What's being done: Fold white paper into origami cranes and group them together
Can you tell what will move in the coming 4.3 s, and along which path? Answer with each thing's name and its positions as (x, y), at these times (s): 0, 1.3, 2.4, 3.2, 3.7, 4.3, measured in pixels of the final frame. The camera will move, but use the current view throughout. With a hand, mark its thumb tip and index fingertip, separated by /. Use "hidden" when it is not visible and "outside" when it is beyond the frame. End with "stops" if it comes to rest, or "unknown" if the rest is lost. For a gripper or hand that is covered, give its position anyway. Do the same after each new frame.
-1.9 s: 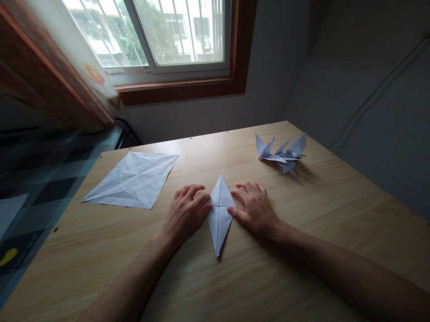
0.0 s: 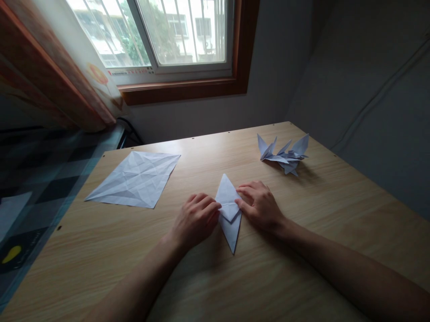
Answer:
left hand: (218, 211)/(221, 212) (216, 206)/(217, 191) (228, 226)/(229, 205) (231, 229)/(233, 226) (231, 224)/(226, 221) (224, 212)/(218, 219)
right hand: (238, 200)/(235, 194) (240, 201)/(237, 200) (233, 220)/(231, 213) (245, 206)/(236, 201) (233, 222)/(233, 218) (233, 209)/(238, 213)

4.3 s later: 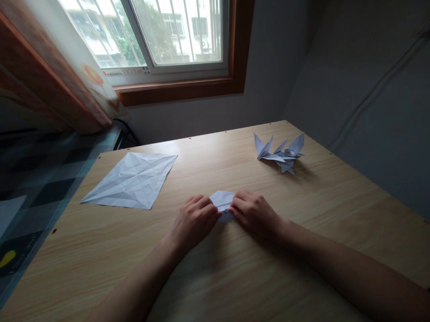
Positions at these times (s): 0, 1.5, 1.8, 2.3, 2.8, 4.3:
white folded paper (crane in progress): (224, 206) (226, 207) (227, 208) (229, 212) stops
left hand: (221, 212)/(215, 219) (217, 217)/(227, 213) (220, 219)/(230, 213) (223, 222)/(231, 219) stops
right hand: (230, 208)/(235, 213) (231, 205)/(228, 197) (229, 206)/(227, 194) (231, 205)/(226, 198) (233, 202)/(230, 203) (237, 206)/(231, 208)

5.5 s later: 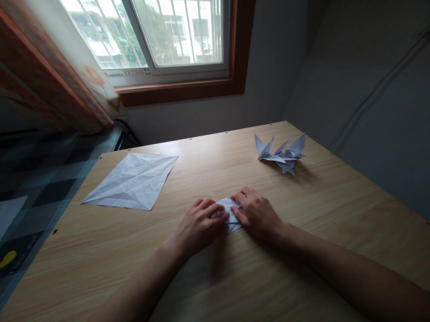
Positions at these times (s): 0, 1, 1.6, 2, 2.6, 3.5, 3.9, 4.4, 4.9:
white folded paper (crane in progress): (229, 214) (229, 212) (229, 195) (226, 212) (226, 212) (226, 209) stops
left hand: (226, 221)/(231, 216) (224, 221)/(230, 219) (218, 221)/(226, 220) (219, 221)/(227, 218) (225, 229)/(224, 229) (224, 216)/(217, 222) stops
right hand: (233, 207)/(232, 203) (234, 214)/(232, 217) (242, 198)/(239, 202) (228, 221)/(235, 226) (230, 224)/(236, 228) (231, 217)/(236, 217) (231, 216)/(234, 215) stops

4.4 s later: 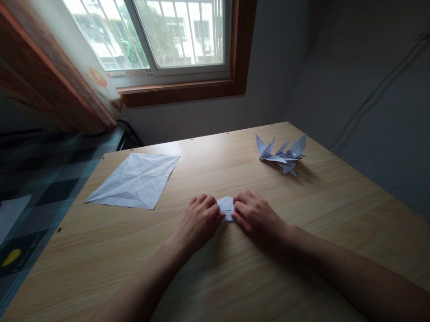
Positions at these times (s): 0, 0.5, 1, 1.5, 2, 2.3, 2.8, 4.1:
left hand: (224, 214)/(217, 218) (223, 214)/(217, 218) (222, 213)/(217, 215) (220, 216)/(225, 219) (219, 216)/(225, 219) (220, 215)/(224, 218) (221, 216)/(232, 210) (222, 216)/(227, 215)
right hand: (233, 214)/(235, 215) (232, 213)/(234, 213) (233, 213)/(234, 213) (234, 219)/(237, 225) (233, 222)/(233, 226) (236, 218)/(237, 224) (233, 207)/(227, 205) (233, 210)/(229, 209)

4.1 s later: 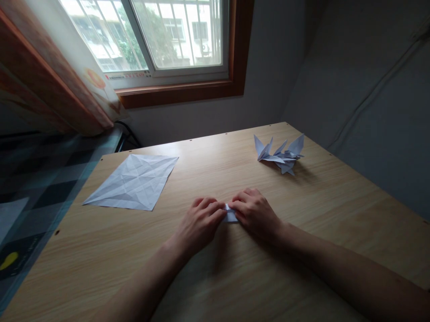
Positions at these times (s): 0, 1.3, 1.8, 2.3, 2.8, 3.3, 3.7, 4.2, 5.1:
white folded paper (crane in progress): (230, 213) (231, 213) (231, 211) (216, 190) (227, 207) (224, 211) stops
left hand: (221, 216)/(226, 216) (226, 222)/(231, 217) (221, 215)/(225, 213) (213, 197)/(212, 197) (224, 207)/(226, 207) (221, 204)/(218, 206) (224, 207)/(217, 193) (221, 205)/(220, 196) (221, 206)/(222, 201)
right hand: (232, 210)/(228, 210) (236, 213)/(232, 213) (246, 183)/(236, 189) (231, 209)/(227, 189) (227, 205)/(234, 214) (224, 212)/(224, 202) (228, 202)/(235, 190) (230, 201)/(231, 194) (230, 204)/(227, 195)

